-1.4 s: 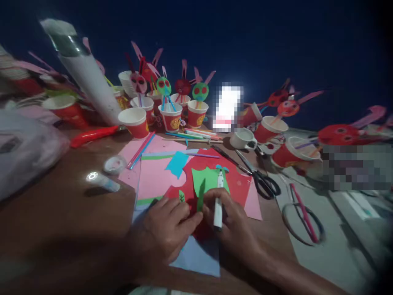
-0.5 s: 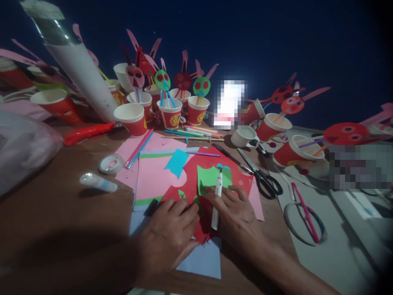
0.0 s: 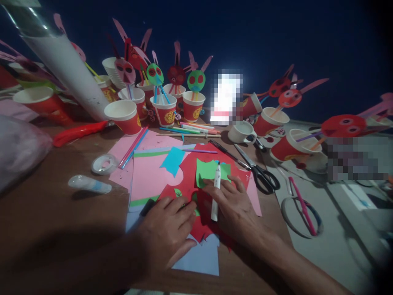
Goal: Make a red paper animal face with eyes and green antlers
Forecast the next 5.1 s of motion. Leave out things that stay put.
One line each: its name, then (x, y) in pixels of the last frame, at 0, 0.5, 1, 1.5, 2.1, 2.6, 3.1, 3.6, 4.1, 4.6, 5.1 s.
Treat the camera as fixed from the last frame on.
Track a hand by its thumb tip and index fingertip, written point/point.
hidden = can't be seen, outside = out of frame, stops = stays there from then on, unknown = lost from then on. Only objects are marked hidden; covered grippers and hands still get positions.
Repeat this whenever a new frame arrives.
white marker pen: (216, 193) (243, 203) (241, 198) (237, 201) (235, 213) (232, 215) (230, 215) (231, 218) (234, 222) (235, 223) (237, 217)
left hand: (199, 240)/(197, 218) (202, 252)/(196, 224) (203, 258)/(200, 218) (203, 255)/(200, 219) (200, 244)/(195, 220) (195, 242)/(194, 222) (195, 241)/(194, 223) (194, 243)/(193, 226) (195, 243)/(194, 226) (194, 242)/(194, 225) (193, 240)/(194, 225)
right hand: (211, 201)/(203, 194) (242, 203)/(223, 195) (230, 193)/(225, 195) (227, 195)/(220, 197) (216, 205)/(219, 208) (212, 208)/(215, 210) (212, 208)/(215, 209) (213, 210)/(216, 213) (216, 215)/(217, 218) (216, 218)/(216, 220) (216, 210)/(220, 217)

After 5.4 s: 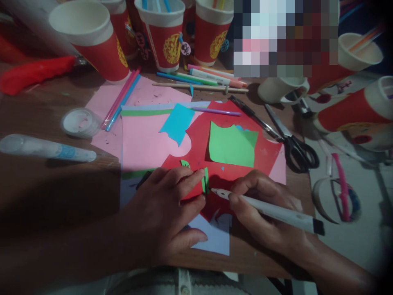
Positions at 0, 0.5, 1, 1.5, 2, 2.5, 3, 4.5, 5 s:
right hand: (233, 195)/(238, 201) (233, 200)/(237, 207) (230, 197)/(234, 203) (230, 202)/(234, 205) (234, 193)/(238, 199) (232, 194)/(236, 197) (230, 194)/(236, 199) (233, 188)/(238, 192) (230, 189)/(235, 194)

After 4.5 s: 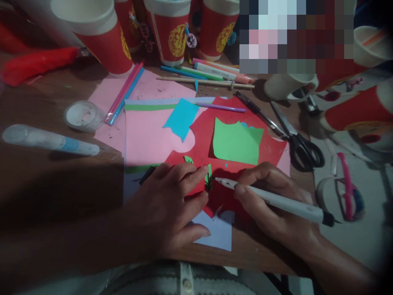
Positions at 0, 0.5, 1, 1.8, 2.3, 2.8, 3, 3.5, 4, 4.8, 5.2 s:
white marker pen: (273, 200) (269, 199) (266, 203) (259, 198) (266, 201) (268, 197) (266, 196) (266, 198) (260, 197) (272, 189) (270, 190)
right hand: (238, 185)/(243, 189) (234, 185)/(239, 190) (231, 189)/(237, 192) (229, 188)/(234, 191) (234, 188)/(239, 193) (234, 182)/(240, 186) (233, 183)/(238, 187) (232, 186)/(237, 188) (230, 186)/(235, 189) (238, 178)/(244, 179) (236, 179)/(242, 179)

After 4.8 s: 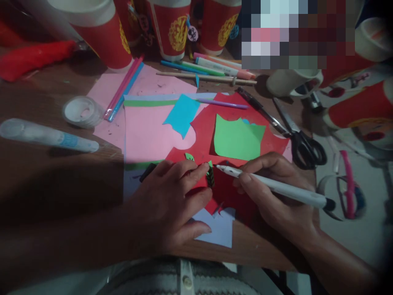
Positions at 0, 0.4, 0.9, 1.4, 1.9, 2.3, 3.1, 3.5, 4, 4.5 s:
white marker pen: (274, 186) (273, 187) (271, 187) (268, 189) (266, 190) (266, 189) (282, 185) (283, 186) (252, 187) (248, 178)
green paper antler with black veins: (190, 157) (190, 157) (190, 157) (190, 157) (190, 157) (190, 157) (190, 157) (195, 169) (194, 167) (194, 166)
left hand: (206, 216)/(209, 194) (206, 220)/(208, 191) (207, 220)/(208, 193) (209, 223)/(208, 193) (209, 223)/(209, 192) (208, 221)/(208, 192) (205, 219)/(209, 191) (194, 202)/(215, 188) (192, 175)/(193, 161) (191, 177)/(193, 159)
right hand: (240, 175)/(246, 176) (238, 176)/(244, 177) (238, 176)/(243, 180) (234, 179)/(239, 182) (232, 179)/(238, 181) (233, 178)/(239, 183) (246, 172)/(252, 174) (255, 184)/(262, 169) (232, 187)/(231, 175) (229, 176)/(228, 168)

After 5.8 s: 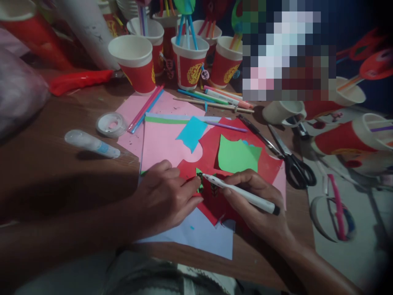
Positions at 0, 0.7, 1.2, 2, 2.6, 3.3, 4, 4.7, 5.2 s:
white marker pen: (241, 193) (238, 193) (239, 193) (238, 193) (250, 186) (285, 187) (326, 160) (293, 143) (277, 143)
left hand: (200, 195)/(199, 187) (200, 197)/(198, 187) (199, 197)/(198, 187) (202, 198)/(197, 188) (201, 198)/(195, 190) (191, 166)/(195, 169) (194, 165)/(193, 166) (195, 166)/(195, 165) (193, 161)/(195, 161)
right hand: (224, 190)/(227, 187) (222, 192)/(224, 187) (222, 191)/(225, 188) (223, 190)/(224, 187) (234, 181)/(236, 181) (261, 183)/(263, 176) (279, 181)/(295, 142) (285, 157)/(269, 150) (278, 156)/(266, 151)

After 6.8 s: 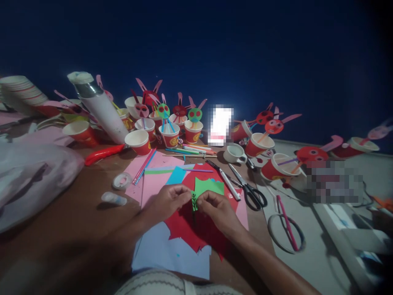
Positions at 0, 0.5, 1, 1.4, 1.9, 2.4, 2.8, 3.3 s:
green paper sheet: (209, 188) (209, 188) (209, 192) (228, 208) (236, 214) (227, 220) stops
green paper antler with black veins: (194, 201) (186, 196) (170, 181) (169, 180) (173, 185) (178, 189) (181, 192) (179, 200)
small blue paper circle: hidden hidden hidden (212, 182) (212, 182) (212, 181) (212, 181) (201, 189)
left hand: (192, 191)/(191, 199) (183, 186)/(180, 195) (164, 175)/(164, 181) (166, 174)/(165, 181) (170, 178)/(169, 186) (176, 183)/(174, 195) (178, 186)/(177, 197) (178, 193)/(182, 197)
right hand: (198, 201)/(201, 207) (212, 191)/(211, 198) (218, 185)/(218, 183) (244, 201)/(242, 202) (253, 201)/(252, 201) (215, 193)/(216, 180) (216, 191)/(215, 178) (206, 193)/(202, 181)

